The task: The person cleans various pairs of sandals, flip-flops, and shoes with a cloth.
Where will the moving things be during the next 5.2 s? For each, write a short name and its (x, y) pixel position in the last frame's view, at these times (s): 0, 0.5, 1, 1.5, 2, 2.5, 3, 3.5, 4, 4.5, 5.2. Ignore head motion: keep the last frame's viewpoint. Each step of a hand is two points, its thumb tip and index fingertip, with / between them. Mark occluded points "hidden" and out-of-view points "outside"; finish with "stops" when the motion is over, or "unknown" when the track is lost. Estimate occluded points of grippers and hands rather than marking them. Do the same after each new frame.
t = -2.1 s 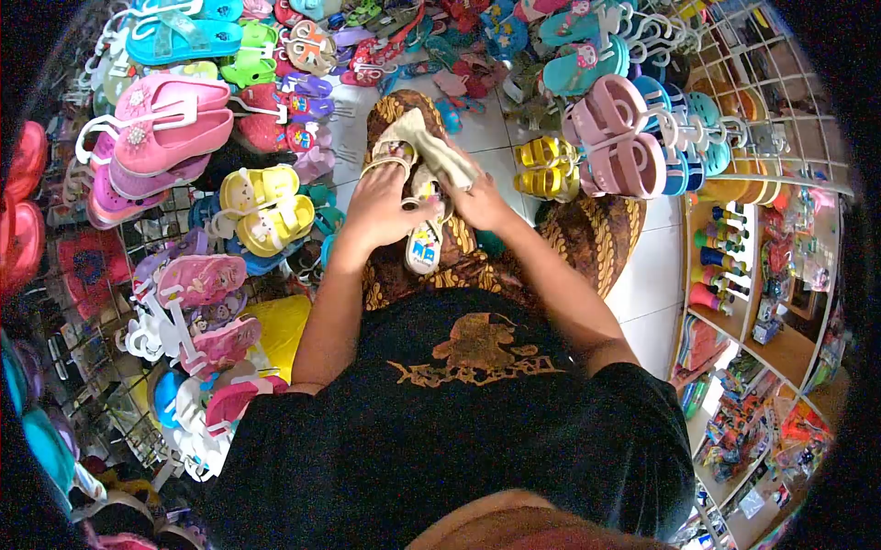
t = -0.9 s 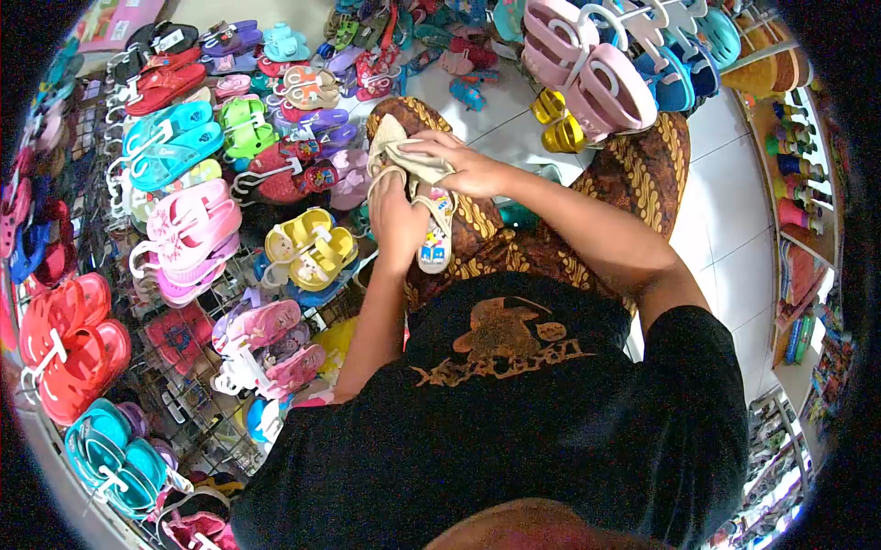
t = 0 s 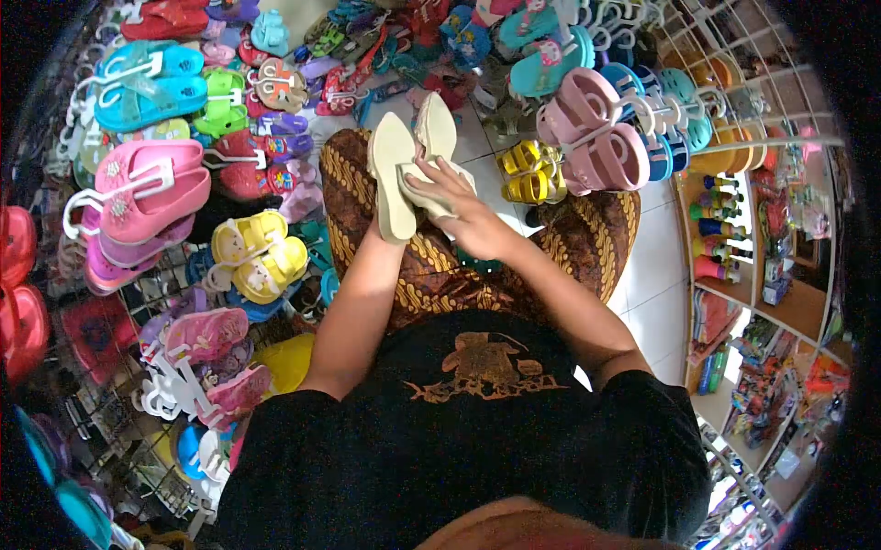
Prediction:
pair of cream children's sandals: (410, 162) (399, 145) (396, 152) (379, 150) (390, 150) (398, 149) (346, 156) (378, 192) (376, 216) (374, 213) (382, 211)
beige cleaning cloth: (435, 188) (409, 176) (449, 106) (420, 179) (429, 131) (469, 126) (465, 204) (411, 224) (432, 243) (421, 234) (435, 238)
left hand: (394, 153)/(413, 129) (383, 145)/(411, 118) (370, 136)/(405, 113) (355, 147)/(387, 123) (368, 146)/(392, 115) (374, 141)/(400, 111) (335, 151)/(340, 131) (387, 215)/(382, 194) (373, 233)/(364, 221) (362, 230)/(368, 220) (357, 226)/(363, 222)
right hand: (432, 211)/(411, 175) (398, 233)/(363, 202) (469, 113)/(458, 84) (431, 202)/(404, 176) (446, 170)/(421, 123) (469, 165)/(445, 116) (494, 179)/(484, 173) (430, 244)/(394, 208) (453, 265)/(416, 221) (439, 256)/(401, 225) (448, 252)/(419, 229)

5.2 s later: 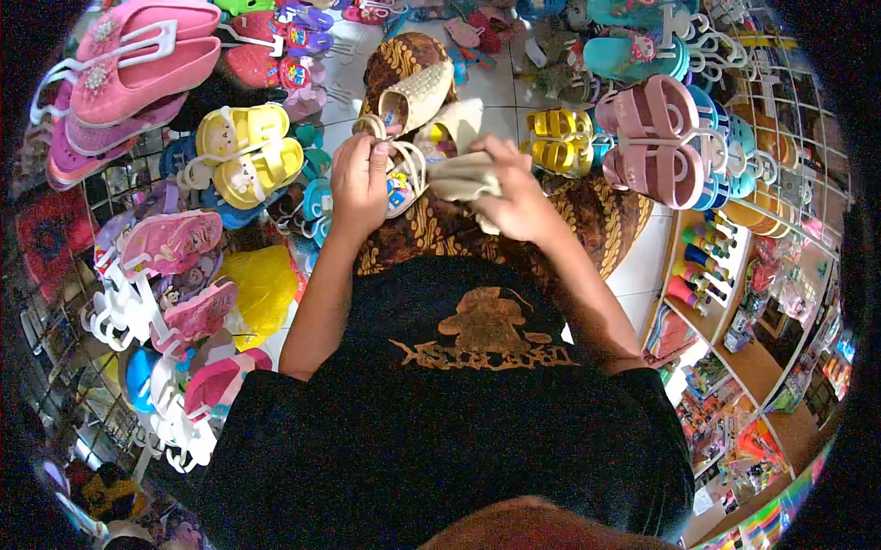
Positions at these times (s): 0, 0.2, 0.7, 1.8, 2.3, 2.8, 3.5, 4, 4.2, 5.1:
pair of cream children's sandals: (413, 135) (412, 123) (416, 127) (429, 147) (427, 145) (430, 147) (431, 138) (408, 110) stops
beige cleaning cloth: (465, 181) (476, 207) (468, 202) (499, 167) (469, 170) (456, 161) (481, 214) (438, 187) (424, 210) (425, 187)
left hand: (380, 143)/(387, 140) (390, 133)/(386, 126) (394, 126)/(376, 103) (442, 85)/(442, 79) (440, 90)/(448, 86) (444, 91)/(452, 86) (429, 88)/(447, 88) (388, 78)/(406, 73) (382, 80)/(400, 73) (387, 79)/(406, 76)
right hand: (475, 201)/(451, 166) (478, 209)/(456, 182) (463, 199)/(446, 177) (488, 161)/(478, 145) (466, 172)/(461, 143) (466, 191)/(451, 152) (485, 206)/(462, 198) (426, 160)/(414, 119) (410, 220)/(372, 182) (428, 170)/(399, 130)

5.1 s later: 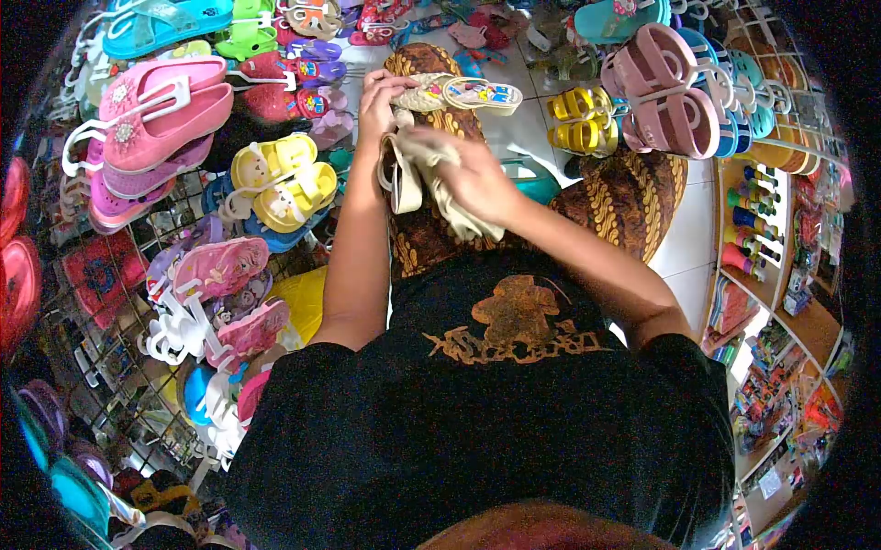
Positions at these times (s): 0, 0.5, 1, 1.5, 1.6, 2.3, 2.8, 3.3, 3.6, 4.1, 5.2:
pair of cream children's sandals: (420, 118) (428, 123) (432, 124) (421, 97) (424, 98) (427, 106) (429, 114) (429, 111) (431, 111) (428, 107) (407, 89)
beige cleaning cloth: (447, 183) (517, 166) (504, 100) (540, 99) (540, 105) (519, 91) (460, 105) (467, 111) (465, 111) (494, 92) (484, 151)
left hand: (396, 92)/(414, 85) (412, 107)/(423, 80) (425, 83)/(423, 69) (407, 79)/(405, 72) (406, 78)/(406, 72) (399, 64)/(406, 73) (407, 63)/(409, 76) (409, 64)/(413, 75) (410, 67)/(411, 75) (411, 65)/(409, 75) (411, 42)/(411, 56)
right hand: (447, 167)/(412, 134) (529, 133)/(511, 128) (460, 133)/(432, 99) (549, 89)/(545, 63) (548, 91)/(545, 76) (520, 88)/(510, 60) (450, 122)/(438, 76) (443, 115)/(432, 80) (450, 108)/(434, 82) (482, 83)/(487, 70) (485, 204)/(443, 155)

